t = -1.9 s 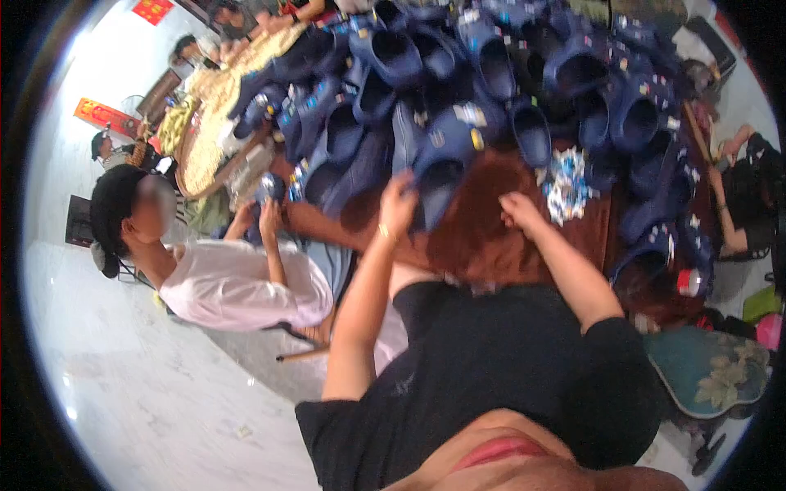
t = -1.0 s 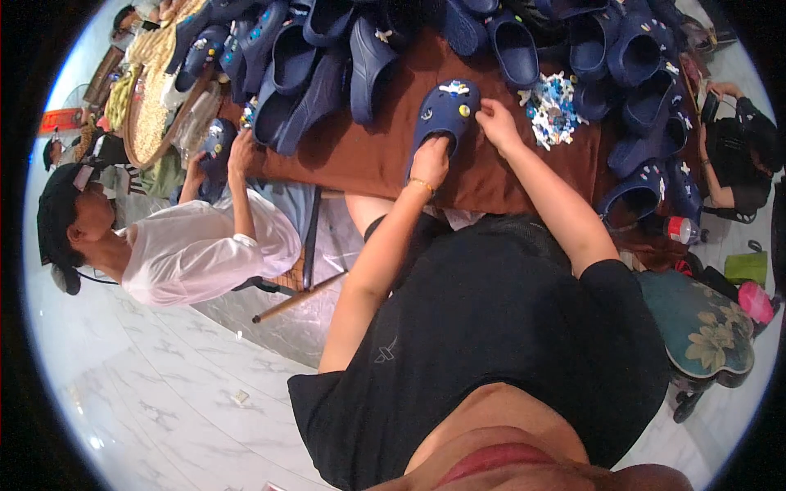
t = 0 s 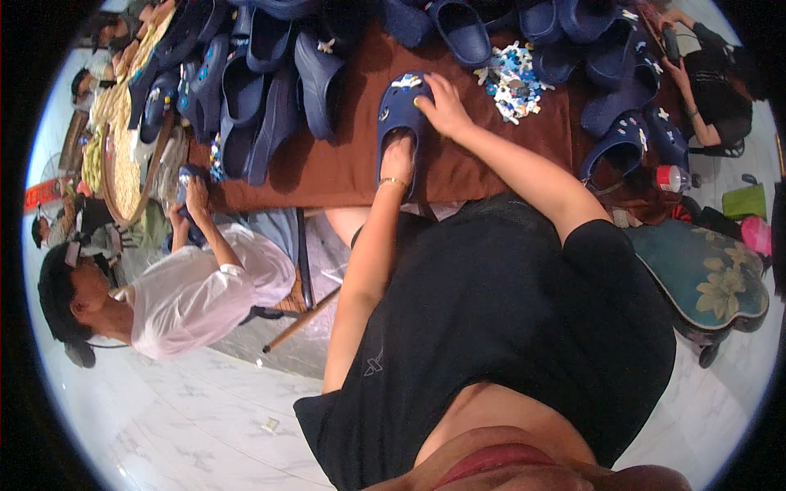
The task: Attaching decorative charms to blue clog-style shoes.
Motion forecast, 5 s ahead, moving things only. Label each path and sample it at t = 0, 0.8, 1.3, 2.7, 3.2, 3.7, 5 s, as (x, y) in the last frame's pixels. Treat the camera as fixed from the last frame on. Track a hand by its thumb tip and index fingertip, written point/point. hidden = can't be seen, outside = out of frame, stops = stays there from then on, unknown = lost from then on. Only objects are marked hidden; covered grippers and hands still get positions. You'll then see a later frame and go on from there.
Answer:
navy clog with white and yellow charms: (402, 123) outside outside stops
navy clog with white and blue charms: (319, 80) (319, 80) (319, 80) (391, 134) (385, 138) (386, 138) outside
small blue charm: hidden hidden hidden (493, 80) (414, 113) (408, 112) hidden
left hand: (412, 151)/(410, 138) (461, 138)/(463, 110) (340, 124)/(305, 108) (382, 143)/(389, 143) (388, 135)/(390, 136) (384, 148)/(389, 145) (391, 183)/(385, 172)
right hand: (419, 99)/(430, 76) outside/(539, 1) (443, 135)/(445, 137) (491, 91)/(495, 87) (419, 115)/(422, 109) (411, 112)/(420, 96) outside

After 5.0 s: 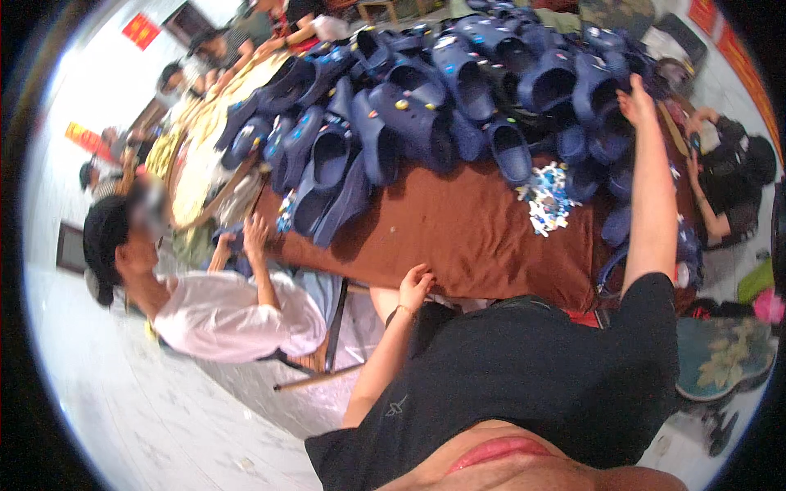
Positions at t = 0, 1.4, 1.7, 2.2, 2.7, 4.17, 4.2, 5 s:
navy clog with white and blue charms: (602, 96) (586, 90) stops
navy clog with two round yellow charms: (413, 123) (407, 128) (427, 186) (449, 230) (436, 235) (429, 239) stops
left hand: (431, 276)/(427, 265) (420, 166)/(393, 151) (397, 203)/(391, 192) (411, 249)/(410, 244) (423, 236)/(419, 235) (420, 239)/(415, 242) (419, 240)/(413, 242) (420, 237)/(417, 238)
right hand: (632, 75)/(621, 86) (482, 234)/(485, 229) (477, 228)/(481, 222) (517, 196)/(517, 194) (520, 197)/(522, 194) (490, 225)/(491, 224) stops

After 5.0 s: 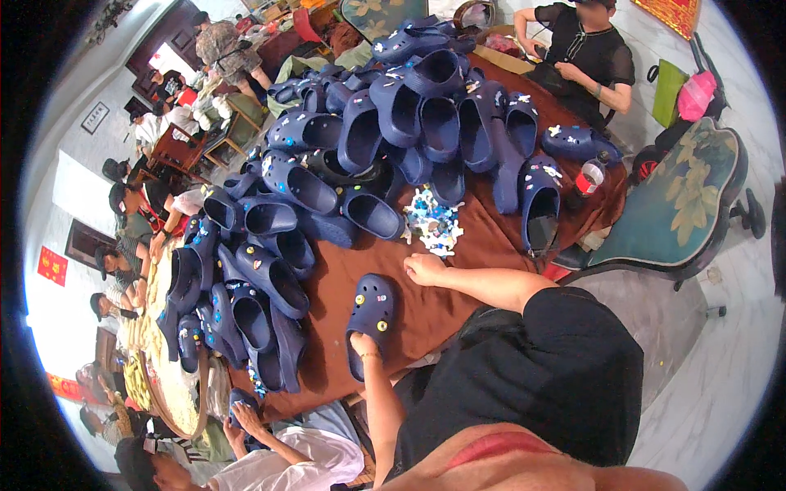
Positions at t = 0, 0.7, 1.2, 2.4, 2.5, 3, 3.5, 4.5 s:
navy clog with two round yellow charms: (370, 322) (376, 319) (380, 316) (358, 288) (350, 278) (362, 143) (347, 105) hidden
navy clog with fruit charms: (273, 279) (273, 279) (273, 279) (273, 279) (273, 279) (273, 279) (273, 279) (359, 319)
small pink and blue charm: (407, 266) (398, 268) (382, 274) (332, 257) (322, 248) hidden hidden hidden
left hand: (366, 324)/(366, 325) (368, 326)/(367, 325) (375, 322)/(375, 327) (363, 296)/(353, 288) (361, 293)/(349, 286) (390, 311)/(378, 302) (325, 312)/(304, 319) (376, 364)/(366, 361)
right hand: (410, 272)/(411, 270) (399, 271)/(398, 269) (384, 282)/(383, 275) (410, 336)/(401, 314) (400, 334)/(396, 315) (361, 129)/(360, 132) (408, 283)/(412, 282) (406, 282)/(408, 285)

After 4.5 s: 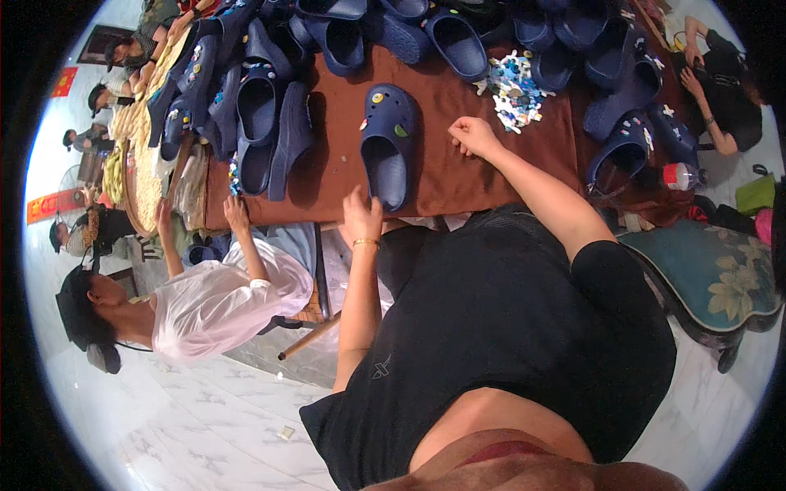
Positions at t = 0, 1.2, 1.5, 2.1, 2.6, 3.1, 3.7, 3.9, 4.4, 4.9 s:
navy clog with fruit charms: (387, 145) (405, 154) (405, 156) (406, 157) (402, 144) outside outside outside outside hidden
small dark shoe charm: hidden (497, 96) (428, 128) (420, 127) (401, 125) hidden hidden hidden hidden hidden
left hand: (376, 201)/(366, 193) (407, 178)/(407, 177) (410, 179)/(411, 179) (413, 178)/(412, 179) (383, 153)/(384, 140) (435, 155)/(420, 124) (421, 182)/(411, 163) (417, 171)/(407, 152) (379, 63)/(372, 64) (372, 19)/(375, 23)
right hand: (453, 133)/(453, 136) (501, 101)/(504, 96) (431, 126)/(435, 122) (425, 130)/(424, 118) (427, 200)/(435, 175) (493, 30)/(499, 11) (458, 64)/(454, 68) (447, 123)/(448, 121) unknown

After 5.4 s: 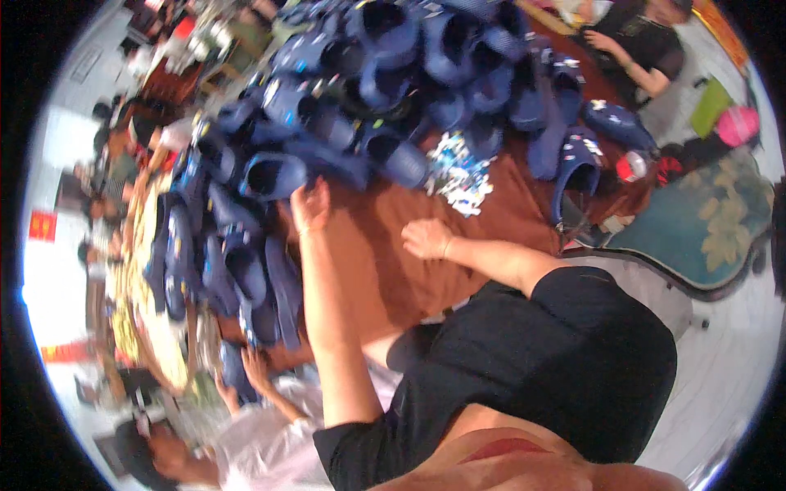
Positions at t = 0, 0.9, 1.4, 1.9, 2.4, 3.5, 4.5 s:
navy clog with blue flower charms: (275, 177) (369, 284) (369, 283) (367, 286) (364, 281) (364, 268) outside
left hand: (301, 186)/(308, 179) (378, 320)/(376, 317) (379, 319)/(371, 315) (371, 316)/(362, 311) (405, 285)/(386, 275) (379, 260)/(378, 253) (380, 289)/(364, 281)
right hand: (409, 245)/(411, 238) (509, 284)/(502, 277) (507, 308)/(501, 293) (533, 294)/(531, 284) (467, 196)/(467, 183) (421, 297)/(410, 256) (443, 22)/(443, 31)

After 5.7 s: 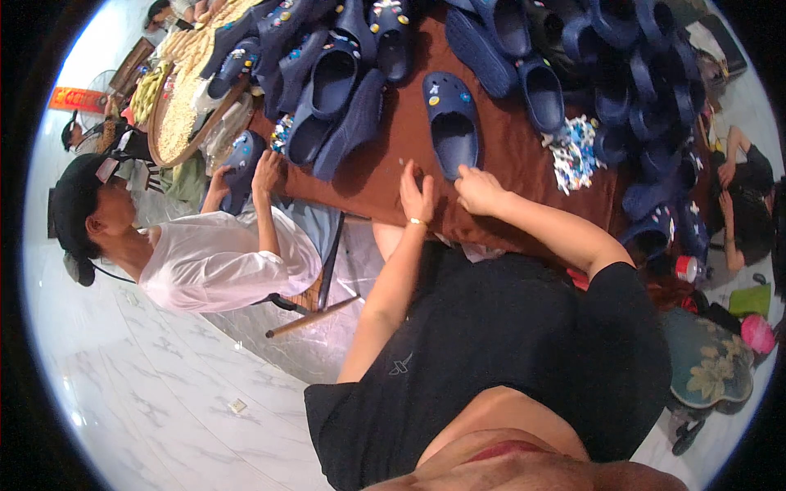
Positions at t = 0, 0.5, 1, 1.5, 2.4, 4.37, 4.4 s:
navy clog with white, yellow and blue charms: (451, 123) (462, 190) (455, 180) (461, 183) (460, 185) (543, 10) (543, 10)
white figure charm: hidden hidden hidden (565, 177) (481, 166) outside outside
left hand: (431, 179)/(411, 163) (429, 195)/(424, 173) (447, 195)/(445, 184) (451, 210)/(444, 204) (486, 180)/(481, 165) (451, 135)/(445, 115) (451, 122)/(444, 102)
right hand: (464, 201)/(466, 192) (549, 186)/(557, 179) (552, 181)/(564, 168) (555, 188)/(564, 181) (484, 171)/(497, 160) (490, 159)/(493, 153) (489, 158)/(492, 152)

